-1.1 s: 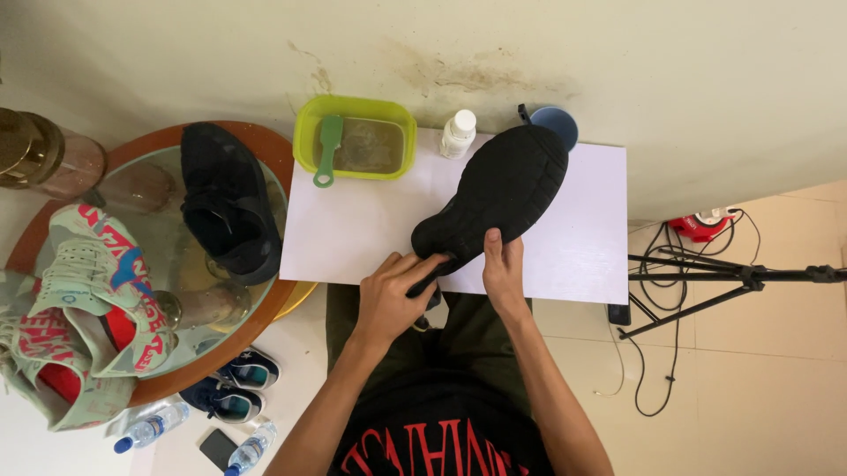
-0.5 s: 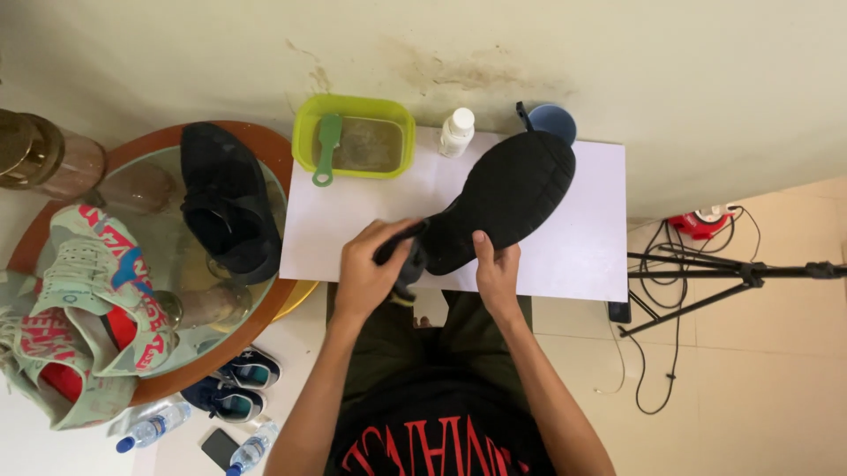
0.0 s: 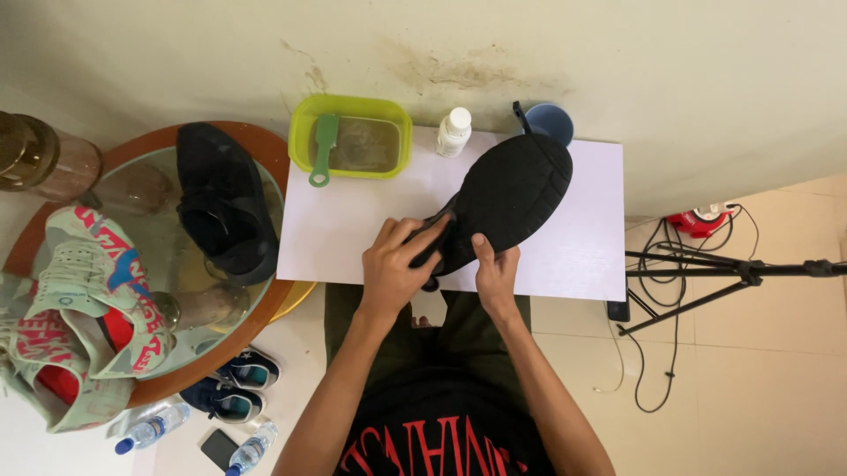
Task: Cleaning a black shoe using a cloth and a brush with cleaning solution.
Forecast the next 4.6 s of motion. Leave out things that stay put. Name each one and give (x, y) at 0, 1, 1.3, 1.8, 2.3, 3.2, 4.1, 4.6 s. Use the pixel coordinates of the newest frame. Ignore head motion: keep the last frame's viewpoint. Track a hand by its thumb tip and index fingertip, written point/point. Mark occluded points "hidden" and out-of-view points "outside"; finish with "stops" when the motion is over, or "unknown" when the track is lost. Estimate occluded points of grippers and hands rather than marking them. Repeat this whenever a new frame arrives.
black lace-up sneaker: (503, 202) (509, 222) (500, 233) (471, 231) (470, 229) (460, 236) (456, 235) (474, 239)
dark grey and yellow cloth: (429, 249) (418, 247) (385, 263) (391, 235) (386, 234) (393, 243) (365, 252) (382, 224)
left hand: (436, 241)/(448, 220) (431, 247)/(438, 232) (394, 246)/(405, 229) (397, 234)/(409, 203) (441, 251)/(459, 215) (401, 265)/(417, 236) (366, 239)/(369, 212) (465, 229)/(455, 233)
right hand: (483, 238)/(480, 218) (498, 256)/(518, 227) (506, 275)/(535, 218) (481, 267)/(484, 218) (519, 256)/(519, 202) (464, 265)/(462, 213) (487, 264)/(478, 214) (479, 272)/(466, 200)

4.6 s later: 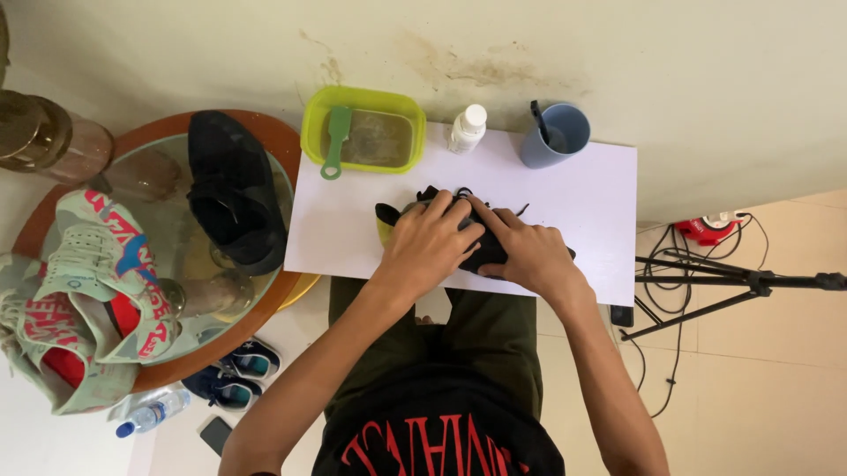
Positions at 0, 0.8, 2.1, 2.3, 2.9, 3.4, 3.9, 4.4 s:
black lace-up sneaker: (483, 241) (472, 237) (469, 237) (467, 235) (466, 227) (443, 216) (486, 203) (495, 209)
dark grey and yellow cloth: (394, 222) (365, 244) (394, 247) (389, 246) (390, 243) (378, 227) (432, 247) (454, 257)
left hand: (476, 230)/(466, 234) (447, 242)/(443, 244) (412, 223)/(416, 218) (399, 216)/(402, 206) (391, 204)/(395, 196) (374, 190)/(387, 180) (442, 218)/(448, 206) (468, 233)/(473, 216)
right hand: (487, 274)/(477, 202) (488, 271)/(473, 202) (482, 269)/(469, 204) (483, 268)/(467, 206) (484, 245)/(465, 219) (460, 246)/(491, 213) (457, 250)/(517, 170) (466, 262)/(508, 173)

